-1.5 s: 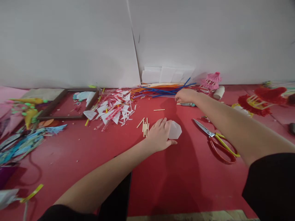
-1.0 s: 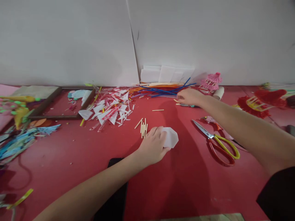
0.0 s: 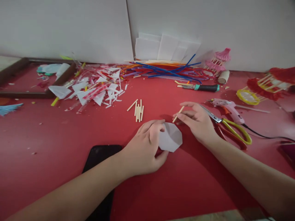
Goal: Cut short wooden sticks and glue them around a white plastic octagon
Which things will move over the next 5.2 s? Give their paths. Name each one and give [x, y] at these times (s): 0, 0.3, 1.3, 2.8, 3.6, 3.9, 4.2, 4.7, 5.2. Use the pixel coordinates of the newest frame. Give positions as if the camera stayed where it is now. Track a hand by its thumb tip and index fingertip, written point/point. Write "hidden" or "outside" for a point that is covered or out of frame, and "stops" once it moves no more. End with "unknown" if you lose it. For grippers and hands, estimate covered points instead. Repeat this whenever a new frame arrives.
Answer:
short wooden stick: [178, 114] [180, 120] [179, 120] [183, 122] stops
left hand: [165, 149]/[168, 132] [171, 132]/[168, 127] [170, 148]/[166, 123] [174, 154]/[166, 123] [173, 155]/[167, 122] [174, 156]/[168, 122] stops
right hand: [178, 113]/[182, 106] [181, 116]/[182, 113] [179, 121]/[180, 116] [181, 123]/[182, 123] [182, 125]/[183, 125] stops

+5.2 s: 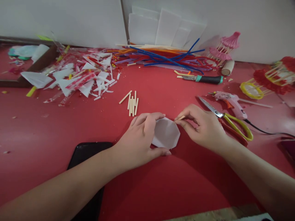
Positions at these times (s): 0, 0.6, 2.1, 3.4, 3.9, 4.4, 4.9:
short wooden stick: [180, 118] [178, 122] [139, 93] stops
long wooden skewer: hidden hidden hidden [170, 112] [144, 131] [142, 137] [135, 142]
left hand: [171, 154]/[166, 117] [173, 136]/[166, 127] [78, 74]/[75, 77] [117, 102]/[131, 105] [159, 129]/[162, 131] [154, 135]/[158, 139] [153, 139]/[159, 140]
right hand: [180, 120]/[180, 121] [179, 122]/[183, 120] [178, 118]/[175, 118] [186, 121]/[186, 119] [178, 130]/[170, 126] [177, 135]/[170, 135] [177, 139]/[168, 136]

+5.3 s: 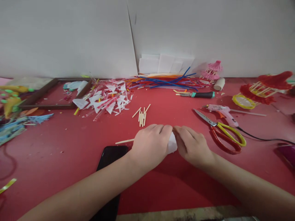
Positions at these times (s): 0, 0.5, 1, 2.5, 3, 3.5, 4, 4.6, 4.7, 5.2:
long wooden skewer: [146, 137] [144, 120] hidden [109, 105] stops
short pointed wooden stick: hidden [175, 131] [178, 125] [176, 132] stops
left hand: [162, 135]/[166, 136] [154, 123]/[162, 128] [127, 98]/[129, 93] [169, 152]/[171, 139] stops
right hand: [179, 136]/[171, 133] [178, 134]/[171, 133] [180, 123]/[180, 123] [176, 132]/[175, 131] [177, 133]/[174, 133] stops

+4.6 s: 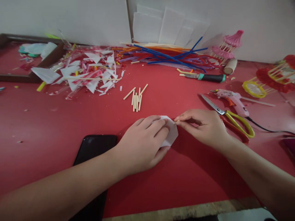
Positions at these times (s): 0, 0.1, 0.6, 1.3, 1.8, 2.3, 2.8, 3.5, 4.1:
short pointed wooden stick: [176, 122] [176, 122] [176, 121] [176, 122] [175, 121] [176, 122] [177, 121] [178, 115] [176, 116]
left hand: [167, 145]/[170, 128] [167, 145]/[169, 128] [167, 145]/[170, 127] [167, 145]/[169, 129] [164, 146]/[169, 128] [165, 143]/[168, 129] [166, 143]/[169, 132] [178, 157]/[175, 132] [175, 155]/[177, 137]
right hand: [178, 122]/[177, 123] [178, 122]/[176, 123] [178, 121]/[176, 122] [177, 122]/[176, 123] [179, 122]/[173, 122] [180, 121]/[177, 123] [183, 119]/[179, 119] [180, 116]/[180, 113] [179, 116]/[178, 115]

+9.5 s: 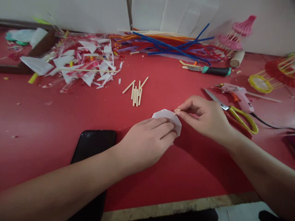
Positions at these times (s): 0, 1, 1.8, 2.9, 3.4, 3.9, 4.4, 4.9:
short pointed wooden stick: [178, 111] [178, 111] [181, 109] [183, 114] [182, 115] stops
right hand: [179, 113]/[179, 113] [180, 113]/[178, 111] [185, 107]/[180, 105] [183, 115]/[183, 113] [184, 115]/[181, 115] [185, 116]/[180, 118] stops

